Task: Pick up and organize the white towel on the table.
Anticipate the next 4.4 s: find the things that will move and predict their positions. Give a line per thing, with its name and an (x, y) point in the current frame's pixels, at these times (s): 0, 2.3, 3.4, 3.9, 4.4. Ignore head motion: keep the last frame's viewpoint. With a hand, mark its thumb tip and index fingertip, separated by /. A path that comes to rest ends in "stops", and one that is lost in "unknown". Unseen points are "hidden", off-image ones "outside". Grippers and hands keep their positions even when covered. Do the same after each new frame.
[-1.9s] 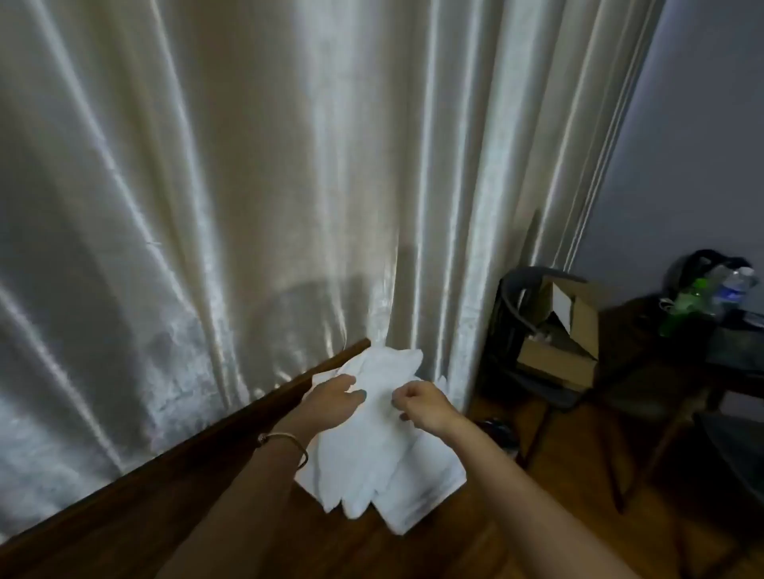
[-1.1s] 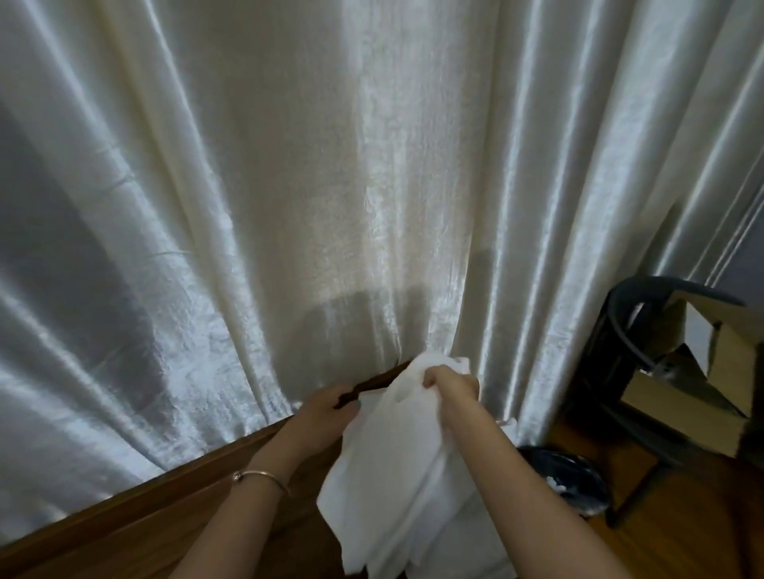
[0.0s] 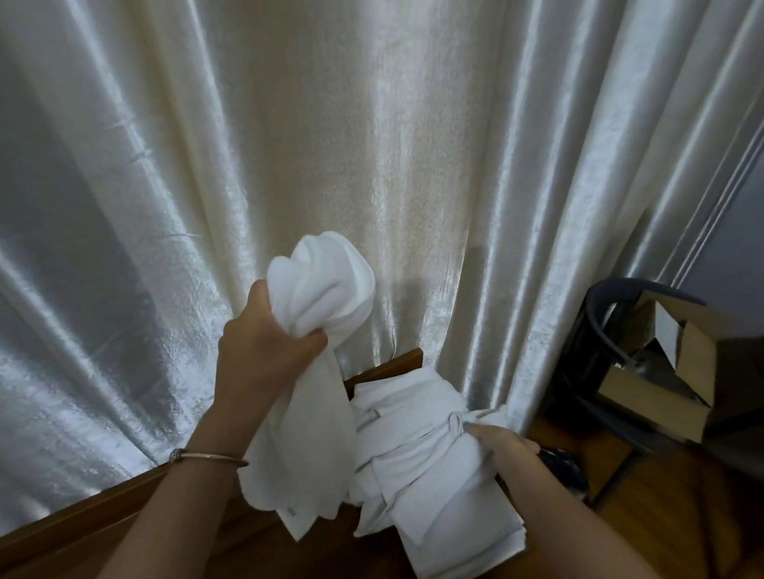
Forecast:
bunch of crumpled white towels: (310, 382) (265, 392) outside hidden outside
white towel with loose thread: hidden (381, 413) outside outside outside
left hand: (322, 329)/(283, 300) (270, 339)/(246, 320) outside outside outside
right hand: (467, 423)/(493, 442) (411, 367)/(414, 392) outside unknown

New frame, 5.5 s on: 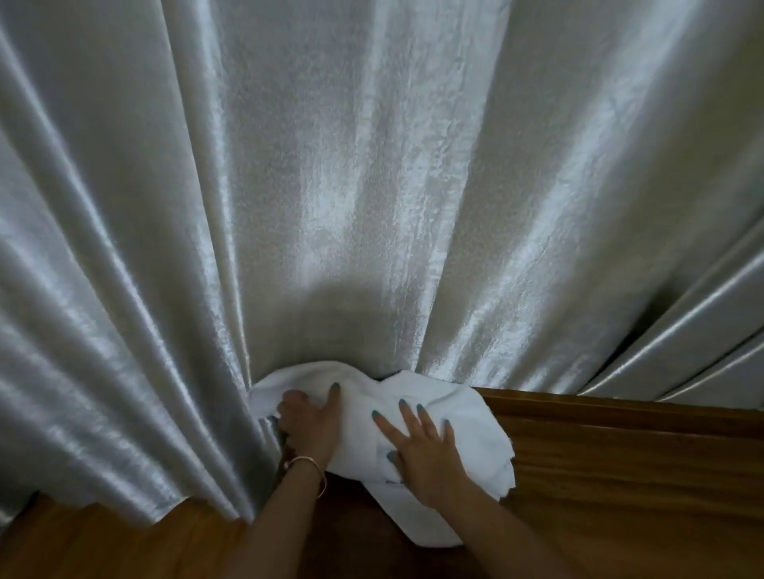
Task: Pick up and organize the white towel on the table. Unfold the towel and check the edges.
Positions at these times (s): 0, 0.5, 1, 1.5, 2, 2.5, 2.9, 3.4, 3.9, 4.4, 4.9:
white towel with loose thread: (352, 424) (345, 421) (343, 424) (380, 398) outside outside outside outside outside outside outside
left hand: (339, 384)/(298, 388) (291, 382)/(290, 400) (283, 385)/(281, 401) (334, 289)/(342, 288) outside outside outside (674, 276)/(687, 268) (607, 276)/(620, 281) (579, 244)/(558, 280) (754, 314)/(699, 330)
right hand: (391, 447)/(377, 408) (406, 478)/(399, 449) (425, 492)/(417, 455) (423, 437)/(422, 387) outside outside outside outside outside outside outside

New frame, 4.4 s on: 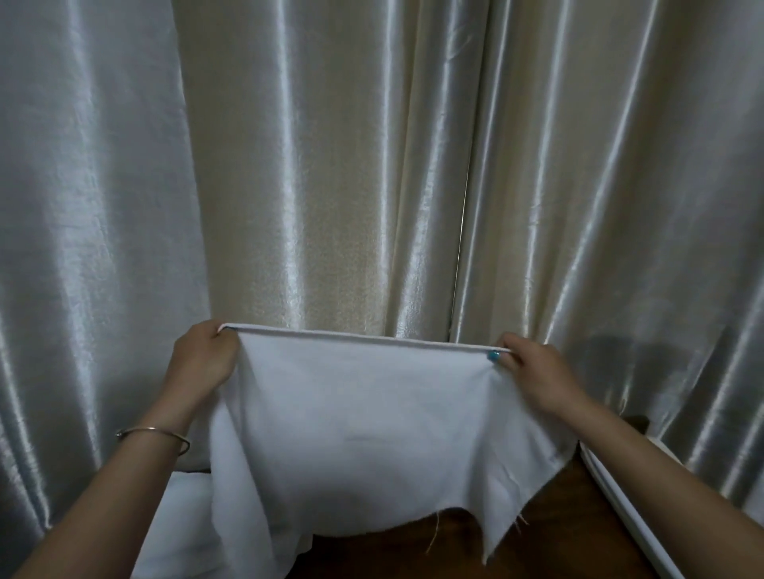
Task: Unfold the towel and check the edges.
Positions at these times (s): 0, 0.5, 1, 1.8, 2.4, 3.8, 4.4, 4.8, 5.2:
white towel with loose thread: (370, 436) (392, 467) (419, 470) (417, 464) (399, 470) (467, 481) (443, 482) (382, 464) (334, 458)
left hand: (223, 325)/(226, 349) (292, 351)/(283, 366) (409, 373)/(414, 375) (363, 370)/(351, 380) (395, 317)/(417, 336) (431, 358)/(445, 334) (406, 348)/(430, 370) (323, 284)/(344, 315) (268, 260)/(282, 288)
right hand: (494, 354)/(504, 363) (479, 358)/(492, 366) (420, 379)/(405, 337) (475, 354)/(477, 360) (423, 363)/(429, 332) (429, 345)/(454, 306) (409, 366)/(431, 352) (414, 434)/(446, 429) (426, 473)/(407, 466)

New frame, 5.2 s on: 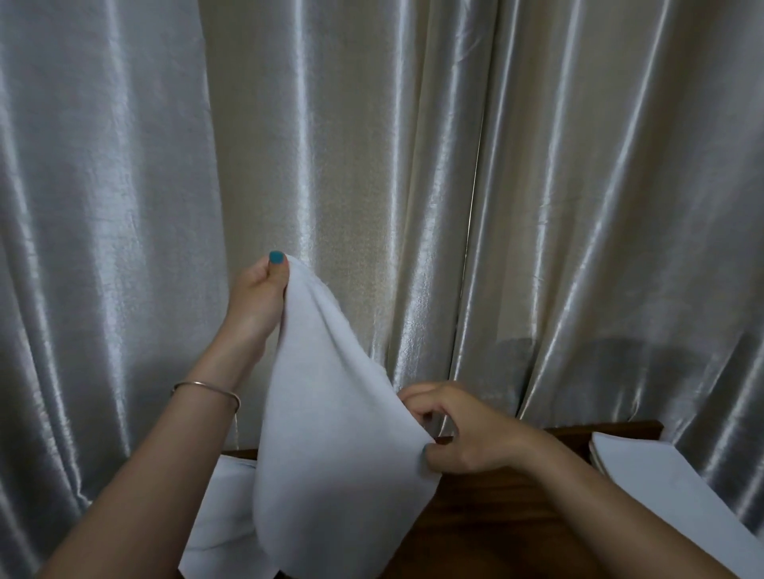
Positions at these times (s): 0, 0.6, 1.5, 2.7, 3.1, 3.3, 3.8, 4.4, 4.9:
white towel with loose thread: (337, 436) (330, 423) (349, 402) (376, 389) (383, 402) (392, 401) (410, 421) (417, 387) (396, 431)
left hand: (282, 252)/(294, 278) (250, 245)/(266, 261) (217, 283)/(231, 301) (201, 277)/(223, 298) (212, 274)/(239, 296) (222, 276)/(248, 301) (246, 285)/(254, 321) (365, 285)/(377, 312) (281, 293)/(304, 320)
right hand: (422, 454)/(404, 447) (384, 476)/(378, 439) (481, 319)/(482, 328) (500, 299)/(507, 258) (517, 275)/(501, 274) (524, 278)/(524, 286) (543, 273)/(545, 288) (448, 290)/(456, 284) (482, 291)/(481, 291)

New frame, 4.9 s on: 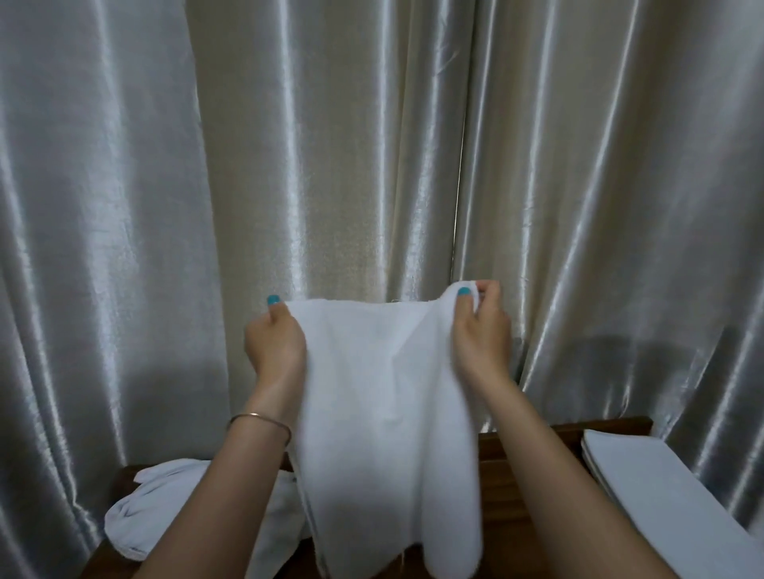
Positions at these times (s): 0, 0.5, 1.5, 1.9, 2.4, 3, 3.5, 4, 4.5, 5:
white towel with loose thread: (384, 430) (393, 443) (386, 486) (384, 453) (356, 429) (345, 438) (352, 449) (375, 391) (405, 445) (435, 425)
left hand: (271, 298)/(293, 324) (300, 302)/(313, 325) (366, 321)/(390, 342) (368, 319)/(384, 336) (347, 317)/(366, 327) (350, 314)/(369, 324) (317, 323)/(331, 346) (310, 299)/(318, 332) (363, 316)/(361, 347) (418, 391)/(379, 346)
right hand: (465, 292)/(464, 292) (466, 299)/(466, 304) (382, 336)/(380, 322) (371, 362)/(354, 340) (407, 352)/(387, 352) (391, 391)/(402, 393) (389, 397)/(422, 385) (416, 344)/(423, 331) (454, 355)/(441, 334) (413, 321)/(428, 330)

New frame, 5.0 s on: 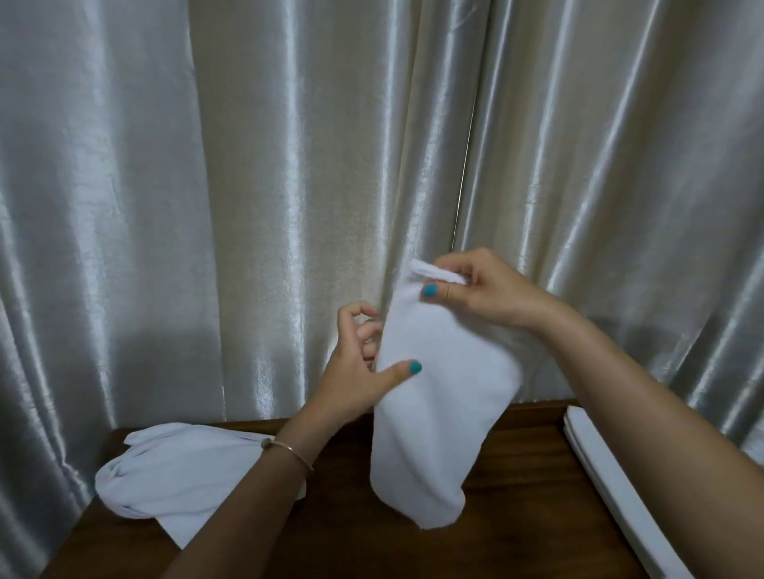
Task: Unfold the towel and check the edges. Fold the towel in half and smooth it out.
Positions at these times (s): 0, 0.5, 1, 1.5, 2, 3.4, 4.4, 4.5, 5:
white towel with loose thread: (436, 394) (484, 345) (472, 383) (445, 487) (440, 506) (449, 511) stops
left hand: (418, 361)/(382, 314) (431, 443)/(436, 413) (355, 380)/(365, 381) (362, 453)/(356, 445) (396, 557)/(368, 550) (362, 538)/(349, 552) (418, 510)/(385, 480) (425, 490)/(405, 461) (397, 490)/(377, 464)
right hand: (417, 291)/(433, 300) (496, 222)/(502, 237) (558, 300)/(551, 319) (515, 442)/(523, 448) (373, 485)/(372, 472) (386, 473)/(385, 472) (496, 490)/(495, 464) (478, 484)/(477, 458) (491, 486)/(493, 461)

